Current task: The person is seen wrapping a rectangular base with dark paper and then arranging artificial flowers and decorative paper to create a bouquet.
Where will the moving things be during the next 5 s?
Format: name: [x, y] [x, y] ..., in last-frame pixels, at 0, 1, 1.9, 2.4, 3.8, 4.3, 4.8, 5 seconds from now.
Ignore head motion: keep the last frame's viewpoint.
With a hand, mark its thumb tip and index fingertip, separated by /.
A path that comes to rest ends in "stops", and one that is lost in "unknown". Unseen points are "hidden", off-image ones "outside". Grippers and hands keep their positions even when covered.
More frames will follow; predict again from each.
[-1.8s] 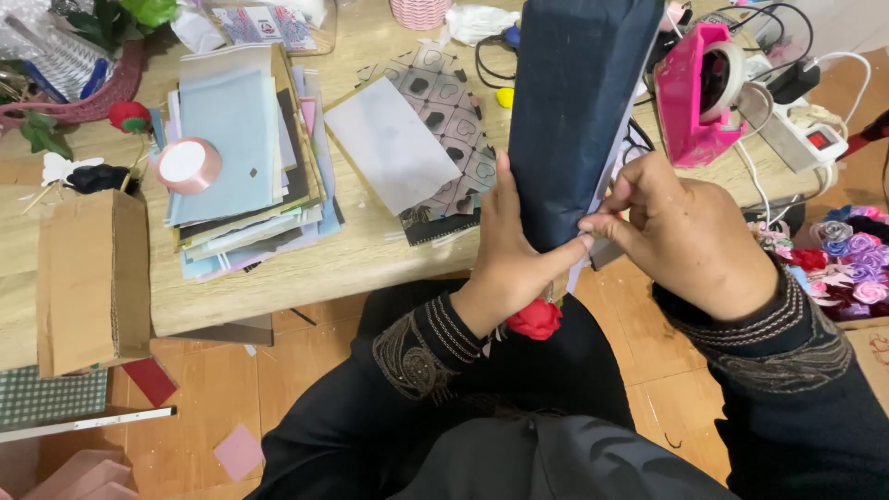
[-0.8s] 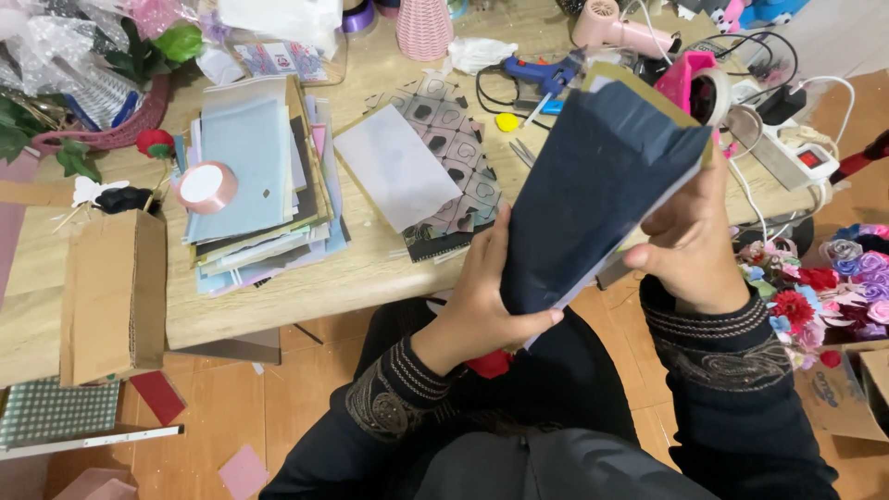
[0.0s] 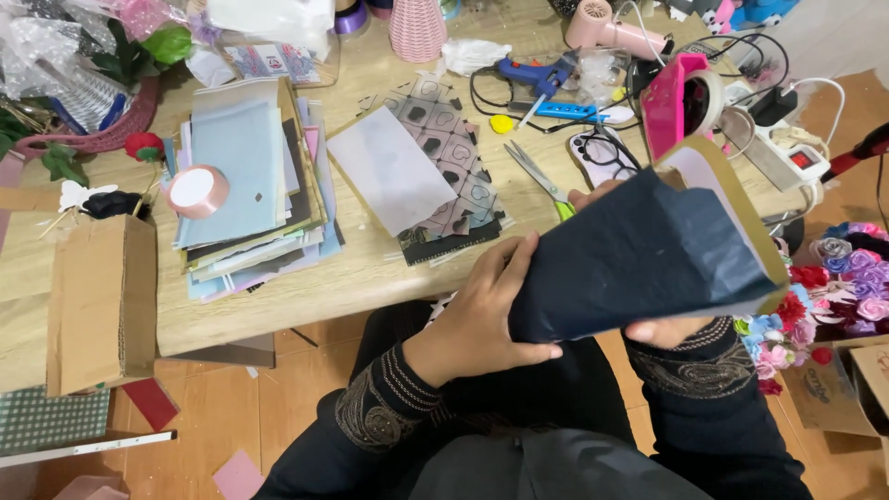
navy paper-wrapped cardboard bouquet base with artificial flowers: [632, 264] [472, 267] [517, 189] [467, 195] [447, 226] stops
left hand: [556, 354]/[531, 225] [455, 249]/[527, 268] [496, 284]/[449, 220] [461, 256]/[424, 209] [463, 319]/[423, 278] [449, 314]/[415, 276] [453, 320]/[416, 282] [445, 319]/[423, 301]
right hand: [625, 327]/[626, 199] [572, 335]/[651, 208] [513, 284]/[560, 212] [493, 297]/[516, 214] [462, 295]/[465, 292] [453, 295]/[455, 291] stops

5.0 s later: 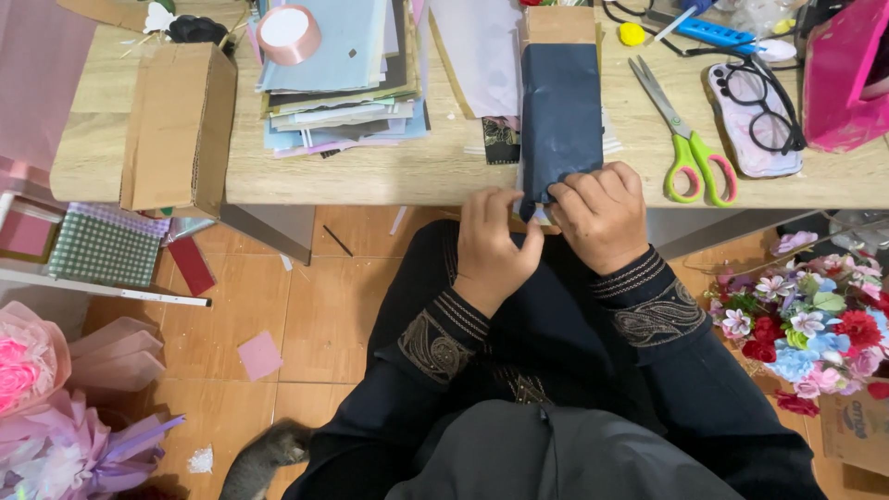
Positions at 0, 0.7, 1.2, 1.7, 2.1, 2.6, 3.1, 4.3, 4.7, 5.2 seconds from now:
left hand: [534, 219]/[520, 192] [531, 201]/[521, 203] [529, 199]/[518, 200] [528, 198]/[520, 198] [529, 198]/[521, 198] [532, 201]/[521, 203] [533, 208]/[514, 173] [524, 203]/[522, 164] [536, 207]/[504, 160] [520, 201]/[511, 164]
right hand: [551, 188]/[555, 185] [551, 185]/[556, 187] [626, 212]/[620, 201] [586, 202]/[608, 186] [582, 201]/[616, 186] [595, 195]/[618, 176] [597, 198]/[615, 175] [557, 189]/[577, 192] stops

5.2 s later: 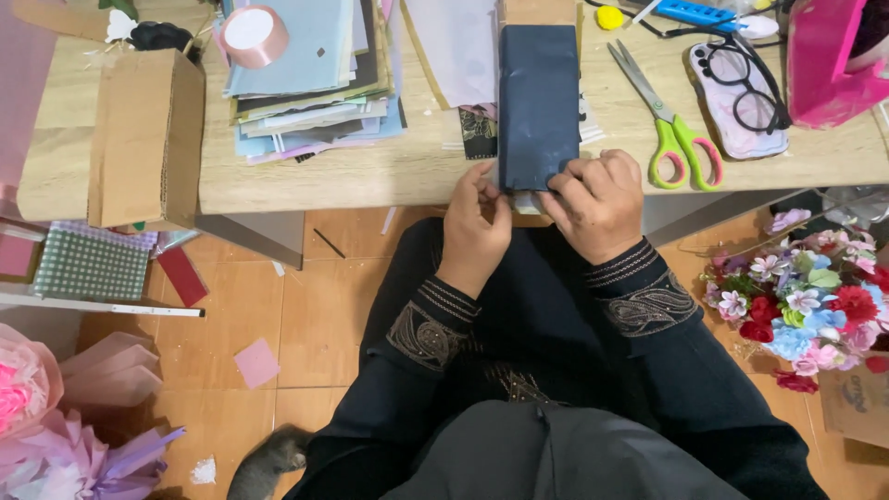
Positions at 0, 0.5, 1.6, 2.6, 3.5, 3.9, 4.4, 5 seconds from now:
left hand: [501, 198]/[489, 161] [509, 198]/[500, 187] [504, 187]/[499, 193] [505, 192]/[500, 197] [515, 221]/[501, 209] [514, 198]/[517, 183] [517, 184]/[528, 175] [523, 194]/[529, 172]
right hand: [536, 182]/[553, 181] [535, 183]/[552, 182] [563, 202]/[577, 175] [565, 198]/[565, 196] [560, 196]/[565, 196] [578, 210]/[589, 192] [560, 176]/[559, 177] [556, 185]/[565, 172]

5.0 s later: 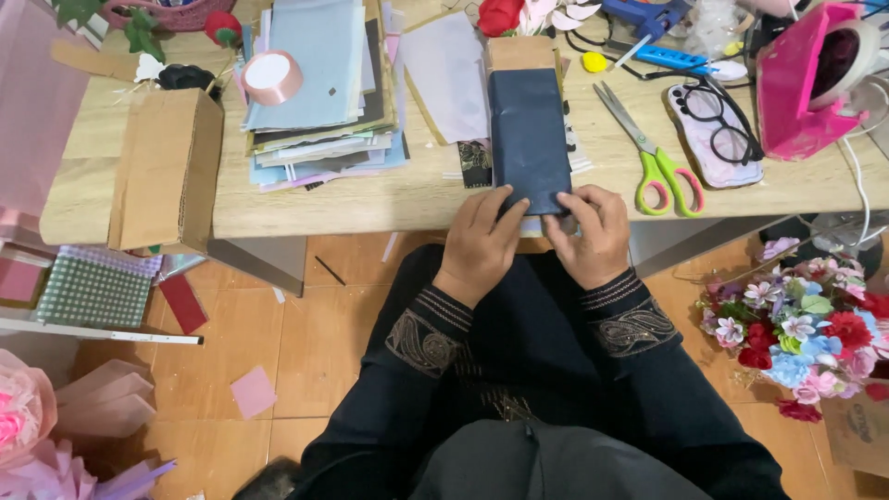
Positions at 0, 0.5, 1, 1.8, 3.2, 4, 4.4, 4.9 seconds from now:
left hand: [522, 217]/[527, 196] [517, 216]/[485, 204] [506, 213]/[496, 224] [503, 214]/[501, 226] [509, 215]/[497, 200] [502, 212]/[509, 165] [502, 214]/[509, 167] [504, 211]/[523, 180]
right hand: [553, 209]/[561, 197] [560, 219]/[589, 197] [562, 222]/[583, 204] [565, 216]/[575, 206] [571, 210]/[578, 195] [559, 223]/[577, 224] [553, 229]/[580, 224] [556, 220]/[562, 217]

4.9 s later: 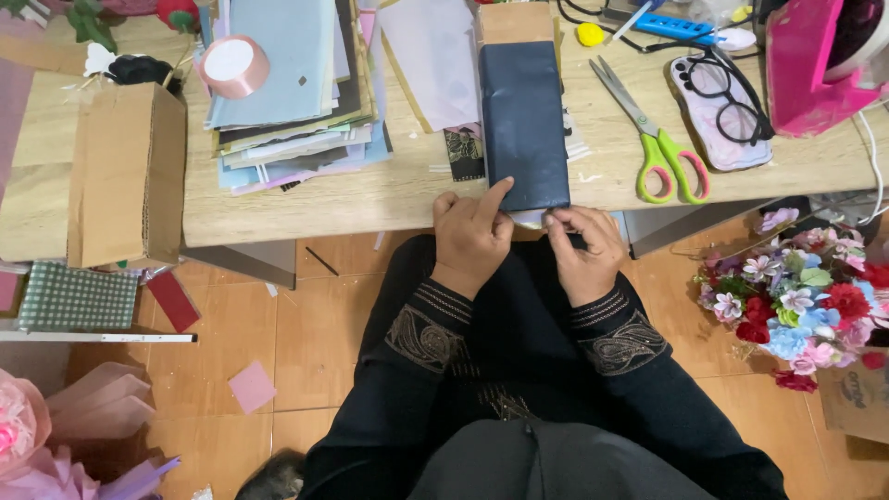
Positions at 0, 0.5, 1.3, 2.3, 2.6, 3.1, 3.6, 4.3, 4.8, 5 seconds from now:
left hand: [493, 207]/[511, 175] [493, 205]/[510, 176] [483, 237]/[480, 222] [506, 206]/[477, 189] [498, 211]/[481, 185] [498, 204]/[501, 178] [491, 210]/[505, 183] [503, 214]/[466, 187] [496, 212]/[501, 181] [495, 212]/[502, 180]
right hand: [548, 215]/[554, 212] [563, 221]/[550, 206] [551, 215]/[547, 212] [545, 204]/[555, 190] [542, 205]/[556, 184] [556, 200]/[563, 172] [554, 193]/[562, 164] [556, 212]/[585, 186] [546, 196]/[569, 169] [542, 198]/[571, 168]

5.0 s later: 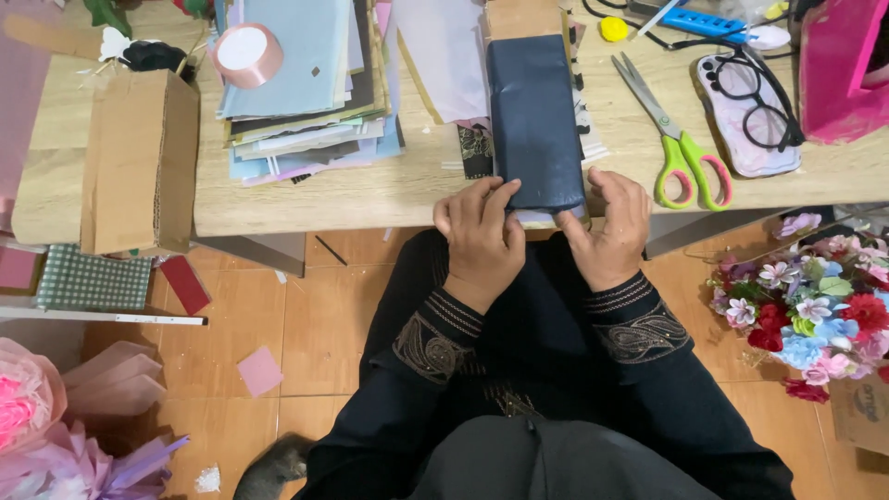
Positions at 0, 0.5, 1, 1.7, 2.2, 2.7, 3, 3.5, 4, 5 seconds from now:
navy paper-wrapped cardboard bouquet base with artificial flowers: [535, 108] [538, 112] [538, 116] [536, 101] [541, 93] [539, 87] [534, 93] [534, 96] [535, 106] [540, 110]
left hand: [509, 212]/[519, 180] [519, 215]/[523, 180] [521, 230]/[525, 202] [537, 186]/[536, 176] [535, 189]/[536, 174] [536, 185]/[536, 169] [533, 190]/[532, 174] [518, 198]/[532, 177] [527, 194]/[533, 191] [534, 196]/[530, 202]
right hand: [559, 199]/[591, 169] [547, 210]/[579, 180] [545, 230]/[558, 205] [558, 187]/[563, 185] [556, 178]/[561, 179] [556, 173]/[559, 174] [550, 178]/[557, 178] [541, 188]/[560, 181] [541, 190]/[562, 188] [568, 213]/[590, 187]

